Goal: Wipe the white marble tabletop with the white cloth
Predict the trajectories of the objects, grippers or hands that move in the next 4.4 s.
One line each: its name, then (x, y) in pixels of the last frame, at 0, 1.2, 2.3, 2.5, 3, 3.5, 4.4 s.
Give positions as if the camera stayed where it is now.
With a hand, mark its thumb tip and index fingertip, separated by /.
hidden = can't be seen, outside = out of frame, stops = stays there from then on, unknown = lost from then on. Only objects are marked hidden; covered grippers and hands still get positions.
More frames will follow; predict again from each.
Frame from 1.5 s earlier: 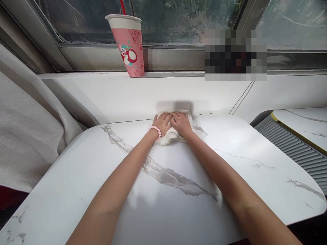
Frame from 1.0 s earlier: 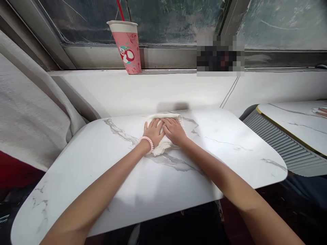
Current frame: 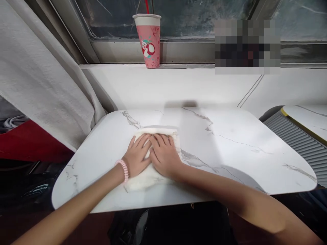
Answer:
white cloth: (152, 158) (145, 123) (103, 168) (111, 149) (124, 121) (118, 120) (91, 191)
left hand: (152, 153)/(155, 139) (143, 119)/(146, 113) (102, 164)/(112, 149) (112, 144)/(120, 134) (123, 118)/(128, 112) (116, 118)/(121, 112) (85, 186)/(96, 164)
right hand: (152, 149)/(149, 138) (143, 115)/(140, 111) (95, 168)/(91, 154) (105, 147)/(103, 137) (119, 118)/(117, 113) (112, 118)/(109, 114) (74, 195)/(71, 181)

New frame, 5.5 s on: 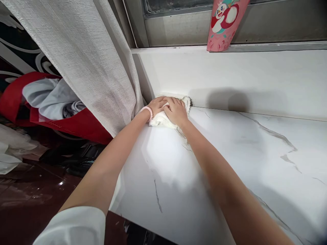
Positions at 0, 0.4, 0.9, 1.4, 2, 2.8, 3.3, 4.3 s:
white cloth: (170, 112) (170, 117) (165, 162) (180, 206) (189, 136) (206, 132) (226, 222) (228, 145)
left hand: (168, 106)/(170, 102) (168, 113)/(171, 107) (161, 156)/(165, 142) (174, 192)/(176, 167) (186, 130)/(187, 122) (202, 127)/(204, 119) (230, 219)/(217, 180) (237, 141)/(229, 125)
right hand: (168, 106)/(163, 101) (168, 114)/(163, 109) (160, 164)/(155, 151) (178, 212)/(168, 188) (188, 135)/(182, 125) (206, 130)/(201, 120) outside/(219, 206) (235, 134)/(227, 126)

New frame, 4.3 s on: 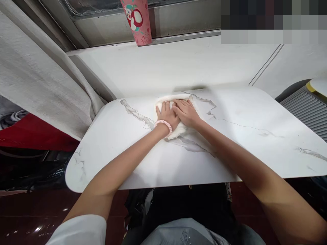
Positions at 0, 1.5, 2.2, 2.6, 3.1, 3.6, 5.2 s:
white cloth: (175, 117) (190, 120) (221, 145) (209, 110) (212, 97) (222, 105) (252, 108)
left hand: (178, 112)/(174, 103) (200, 122)/(194, 107) (242, 155)/(238, 130) (227, 114)/(222, 98) (225, 98)/(223, 86) (239, 110)/(235, 94) (271, 111)/(265, 98)
right hand: (174, 106)/(171, 103) (192, 113)/(189, 113) (218, 134)/(212, 126) (208, 101)/(203, 101) (213, 85)/(208, 87) (223, 95)/(217, 95) (253, 98)/(247, 97)

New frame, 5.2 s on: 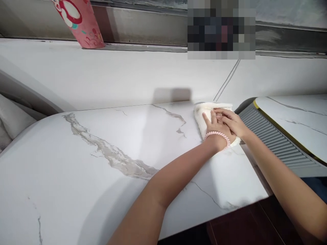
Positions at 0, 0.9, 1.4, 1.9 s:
white cloth: (216, 125) (222, 123) (245, 153) (243, 173)
left hand: (231, 129)/(226, 115) (239, 127)/(232, 115) (273, 168)/(259, 144) unknown

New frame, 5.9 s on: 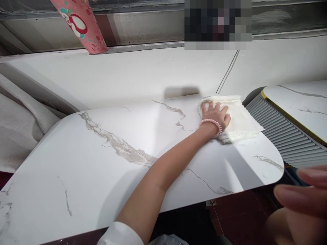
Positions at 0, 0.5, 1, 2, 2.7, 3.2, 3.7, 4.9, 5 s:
white cloth: (229, 119) (224, 117) (215, 105) (235, 165) (194, 140) (181, 112) (174, 113) (154, 168) (150, 160)
left hand: (228, 114)/(227, 107) (225, 111)/(221, 103) (214, 98)/(212, 93) (231, 160)/(226, 140) (196, 134)/(195, 119) (179, 106)/(180, 98) (171, 105)/(172, 98) (159, 158)/(160, 141) (156, 150)/(156, 134)

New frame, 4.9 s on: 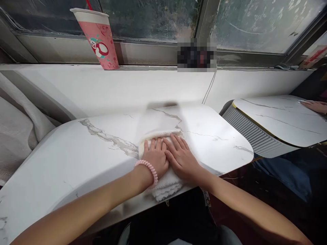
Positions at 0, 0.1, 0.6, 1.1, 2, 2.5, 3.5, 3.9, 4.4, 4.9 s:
white cloth: (162, 163) (158, 157) (147, 129) (142, 123) (125, 152) (84, 205) (77, 133) (68, 149) (37, 213) (61, 168)
left hand: (166, 154)/(164, 141) (162, 148)/(159, 136) (147, 121)/(148, 117) (142, 115)/(143, 111) (123, 146)/(124, 135) (84, 194)/(85, 167) (76, 128)/(80, 121) (66, 145)/(68, 137) (37, 203)/(42, 181) (60, 164)/(60, 150)
right hand: (166, 152)/(163, 139) (162, 146)/(159, 135) (143, 121)/(146, 114) (138, 114)/(142, 109) (116, 148)/(124, 134) (65, 202)/(77, 170) (65, 128)/(71, 120) (53, 147)/(57, 137) (6, 222)/(21, 185) (43, 169)/(51, 150)

